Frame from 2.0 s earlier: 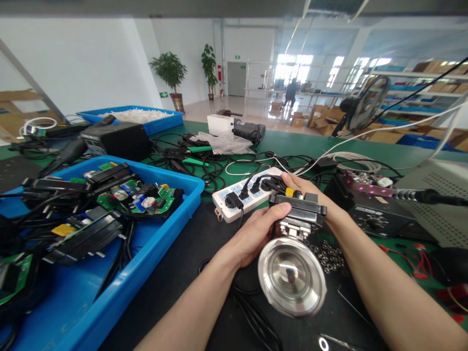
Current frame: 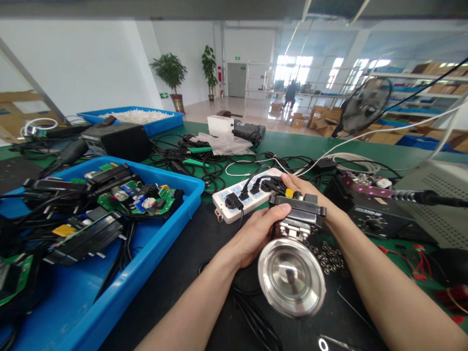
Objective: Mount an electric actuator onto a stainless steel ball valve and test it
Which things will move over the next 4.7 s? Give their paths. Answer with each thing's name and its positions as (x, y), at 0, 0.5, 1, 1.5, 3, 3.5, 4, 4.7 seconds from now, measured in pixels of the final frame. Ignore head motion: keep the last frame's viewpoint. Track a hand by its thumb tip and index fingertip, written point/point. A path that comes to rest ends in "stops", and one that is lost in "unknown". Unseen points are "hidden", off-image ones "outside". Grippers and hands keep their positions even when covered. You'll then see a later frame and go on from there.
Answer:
electric actuator with green circuit board on steel ball valve: (294, 244) (294, 246) (293, 258) (294, 261) (352, 303) (350, 303) (348, 303) outside
left hand: (291, 204)/(301, 211) (293, 207)/(303, 215) (293, 219)/(306, 215) (293, 233)/(310, 221) (306, 235)/(287, 224) (294, 182)/(285, 177) (292, 184)/(286, 177) unknown

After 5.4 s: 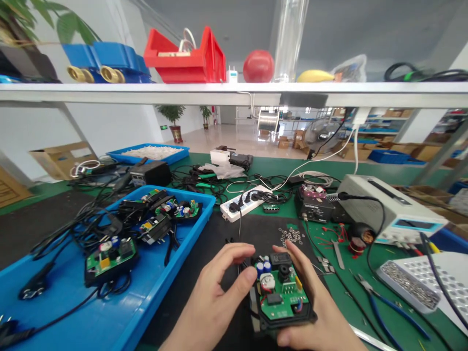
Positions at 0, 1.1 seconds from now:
electric actuator with green circuit board on steel ball valve: (280, 291) (266, 285)
left hand: (252, 275)/(254, 255) (278, 303)/(242, 264)
right hand: (282, 347)/(285, 244) (327, 295)/(322, 288)

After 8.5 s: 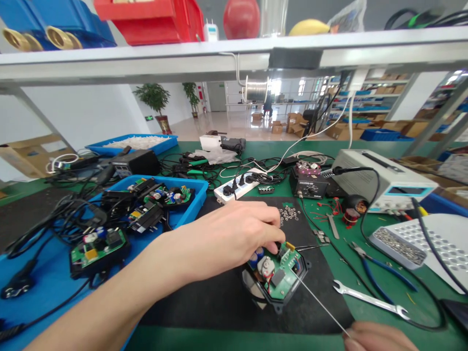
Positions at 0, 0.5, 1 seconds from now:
electric actuator with green circuit board on steel ball valve: (275, 270) (273, 273) (267, 263)
left hand: (264, 239)/(277, 252) (263, 236)/(280, 249) (259, 232)/(272, 241)

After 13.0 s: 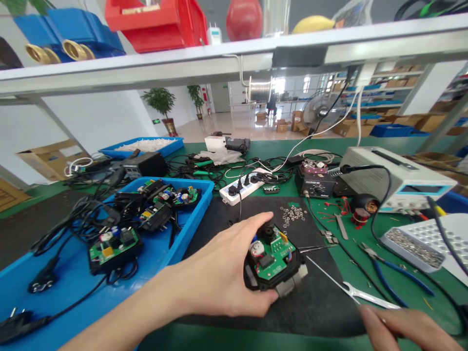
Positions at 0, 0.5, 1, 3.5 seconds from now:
electric actuator with green circuit board on steel ball valve: (272, 260) (280, 276) (273, 264) (267, 234)
thin metal hex key: hidden (331, 274) (341, 276) hidden
left hand: (274, 300)/(273, 215) (257, 332)/(268, 225) (247, 284)/(252, 230) (264, 277)/(252, 221)

